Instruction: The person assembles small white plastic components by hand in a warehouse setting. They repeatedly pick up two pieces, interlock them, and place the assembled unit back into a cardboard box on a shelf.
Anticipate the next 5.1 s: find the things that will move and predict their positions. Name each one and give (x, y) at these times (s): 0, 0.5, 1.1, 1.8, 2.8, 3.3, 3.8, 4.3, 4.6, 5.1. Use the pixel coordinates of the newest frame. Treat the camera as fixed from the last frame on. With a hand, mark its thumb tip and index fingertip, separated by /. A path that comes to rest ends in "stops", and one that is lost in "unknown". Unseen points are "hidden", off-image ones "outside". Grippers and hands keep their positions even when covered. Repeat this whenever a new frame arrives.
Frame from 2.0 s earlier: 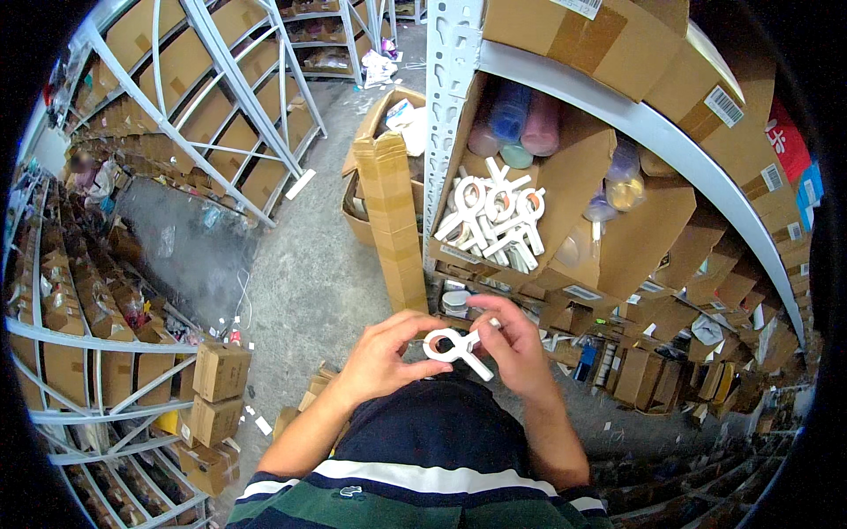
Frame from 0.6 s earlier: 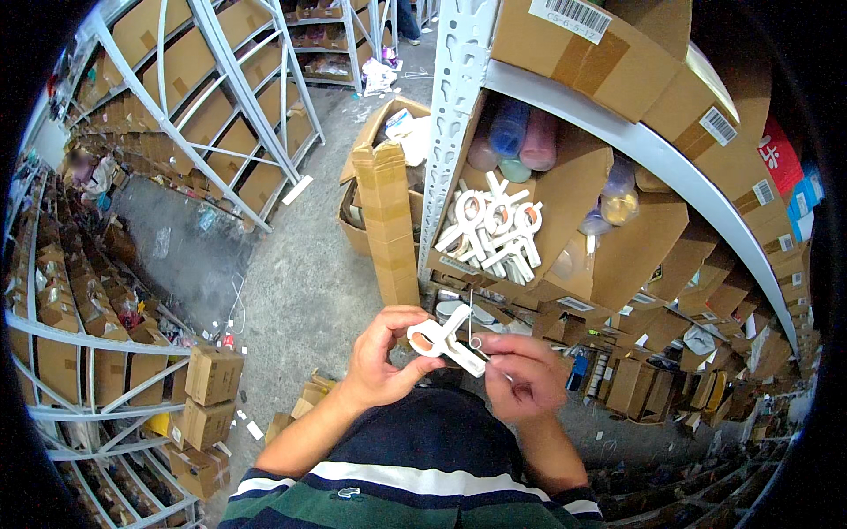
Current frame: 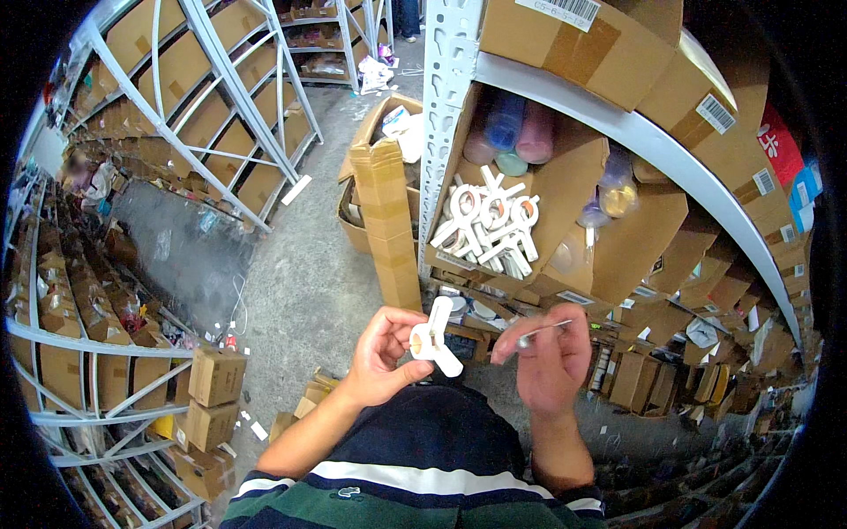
white plastic clip: (435, 341) (450, 337) (435, 350) (441, 364) (451, 350) (452, 348) (448, 341) stops
small metal wire spring: (525, 340) (515, 341) (502, 341) (476, 374) (469, 350) (469, 346) (464, 340) (463, 337) (467, 338) (459, 342)
left hand: (428, 368)/(420, 321) (447, 363)/(434, 318) (429, 358)/(440, 330) (435, 366)/(451, 347) (445, 360)/(454, 333) (445, 359)/(452, 331) (442, 356)/(446, 326) (439, 352)/(443, 324) (440, 350)/(441, 317) (443, 350)/(442, 318)
right hand: (539, 332)/(541, 322) (466, 333)/(469, 323) (511, 322)/(503, 329) (482, 367)/(482, 375) (473, 348)/(470, 331) (470, 339)/(460, 317) (470, 328)/(459, 312) (471, 328)/(465, 310) (478, 331)/(472, 314) (462, 335)/(470, 316)

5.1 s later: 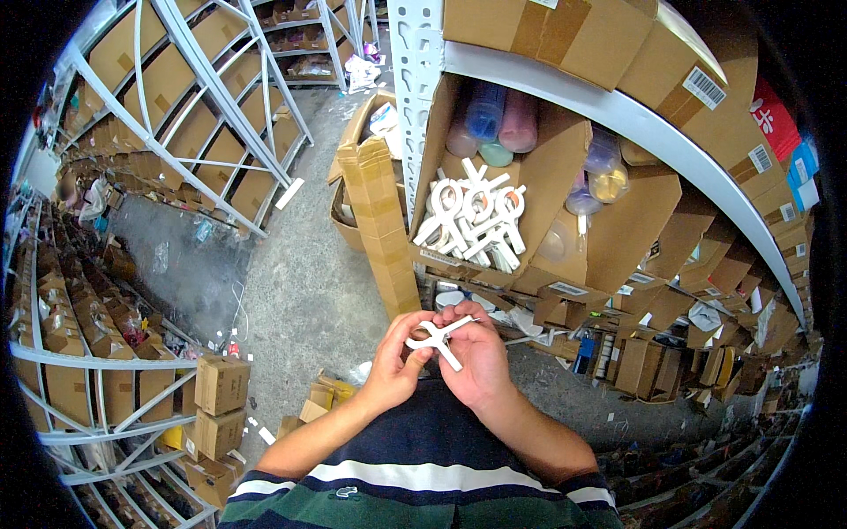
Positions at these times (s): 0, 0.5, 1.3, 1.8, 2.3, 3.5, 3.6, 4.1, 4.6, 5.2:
white plastic clip: (438, 337) (434, 341) (430, 337) (428, 336) (426, 337) (435, 343) (437, 337) (444, 326) (446, 344) (483, 359)
left hand: (435, 348)/(432, 315) (427, 354)/(423, 315) (426, 348)/(422, 311) (421, 348)/(419, 311) (419, 349)/(416, 311) (426, 376)/(403, 291) (424, 383)/(390, 278) (424, 379)/(394, 288) (437, 382)/(430, 308) (467, 381)/(476, 338)
right hand: (453, 332)/(460, 312) (455, 336)/(451, 317) (443, 337)/(437, 313) (442, 336)/(437, 317) (435, 339)/(432, 321) (448, 373)/(458, 315) (453, 366)/(460, 318) (462, 353)/(475, 319) (459, 380)/(474, 328) (486, 393)/(510, 325)

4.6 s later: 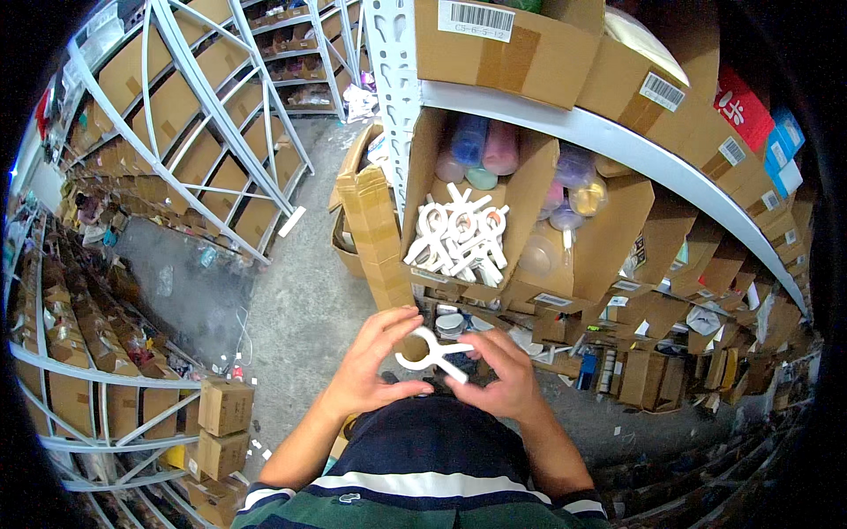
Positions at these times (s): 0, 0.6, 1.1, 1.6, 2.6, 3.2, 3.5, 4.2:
white plastic clip: (435, 353) (471, 367) (487, 366) (454, 273) (466, 206) (474, 215) (475, 189) (469, 209)
thin metal hand tool: hidden hidden hidden (510, 306) (497, 332) (507, 336) (514, 345) (502, 337)
left hand: (428, 389)/(419, 320) (457, 389)/(464, 347) (470, 384)/(485, 349) (441, 294)/(441, 256) (497, 241)/(453, 219) (475, 260)/(469, 229) (445, 221)/(456, 198) (441, 224)/(462, 223)
right hand: (450, 388)/(462, 338) (476, 399)/(495, 334) (517, 365)/(522, 339) (526, 324)/(529, 303) (512, 349)/(507, 341) stops

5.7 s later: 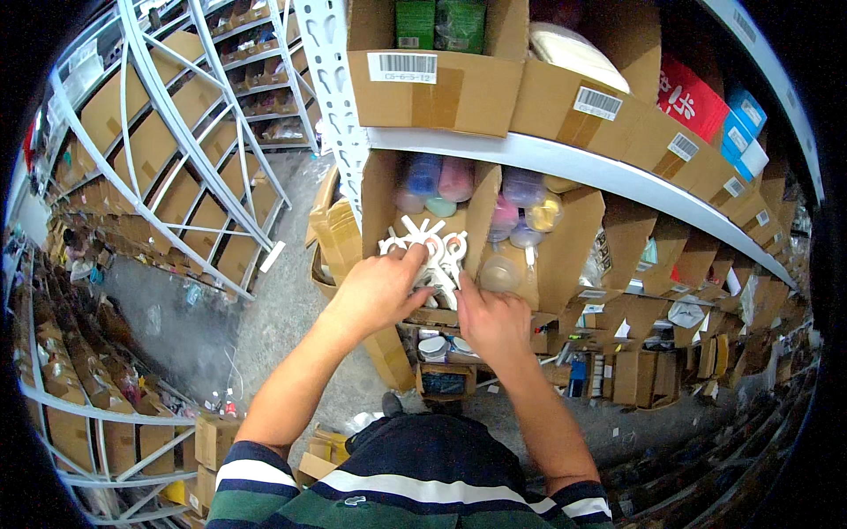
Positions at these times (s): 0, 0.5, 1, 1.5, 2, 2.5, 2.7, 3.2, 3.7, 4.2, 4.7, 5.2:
cardboard bin of white clips and colored tubes: (430, 235) (430, 235) (430, 235) (430, 235) (430, 235) (430, 238) (429, 234) (431, 218) stops
thin metal hand tool: hidden hidden hidden hidden hidden hidden hidden hidden (486, 334) (492, 367) (494, 371) (490, 380)
left hand: (426, 290)/(416, 261) (413, 277)/(407, 268) (415, 279)/(409, 267) (417, 280)/(410, 267) (402, 297)/(387, 263) (399, 308)/(367, 260) (398, 299)/(365, 251) (401, 272)/(382, 236) (422, 284)/(416, 254) (441, 273)/(445, 239) (405, 258)/(391, 266) (456, 238)/(445, 187)
right hand: (469, 300)/(467, 282) (463, 292)/(472, 293) (455, 306)/(462, 291) (465, 311)/(470, 296) (469, 322)/(479, 296) (461, 319)/(481, 282) (462, 304)/(470, 267) (464, 274)/(457, 246) (476, 333)/(490, 315) (494, 376)/(507, 361) (503, 374)/(514, 359) (495, 372)/(503, 359)

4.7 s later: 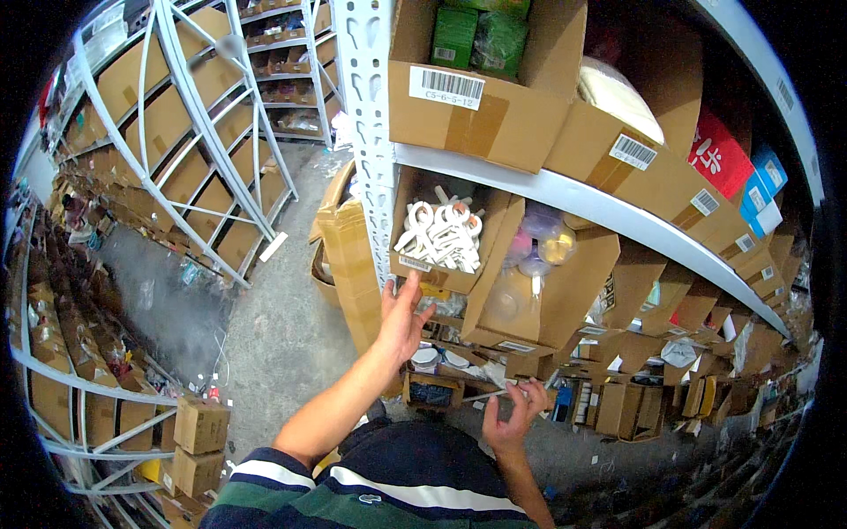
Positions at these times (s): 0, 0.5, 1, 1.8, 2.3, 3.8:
left hand: (413, 273)/(396, 278) (467, 261)/(463, 208) (468, 263)/(462, 211) (430, 248)/(426, 212) (403, 273)/(359, 250) (376, 244)/(416, 260)
right hand: (496, 399)/(508, 386) (488, 396)/(498, 385) (485, 403)/(497, 391) (479, 404)/(490, 390) (483, 403)/(495, 390) (493, 409)/(506, 395)

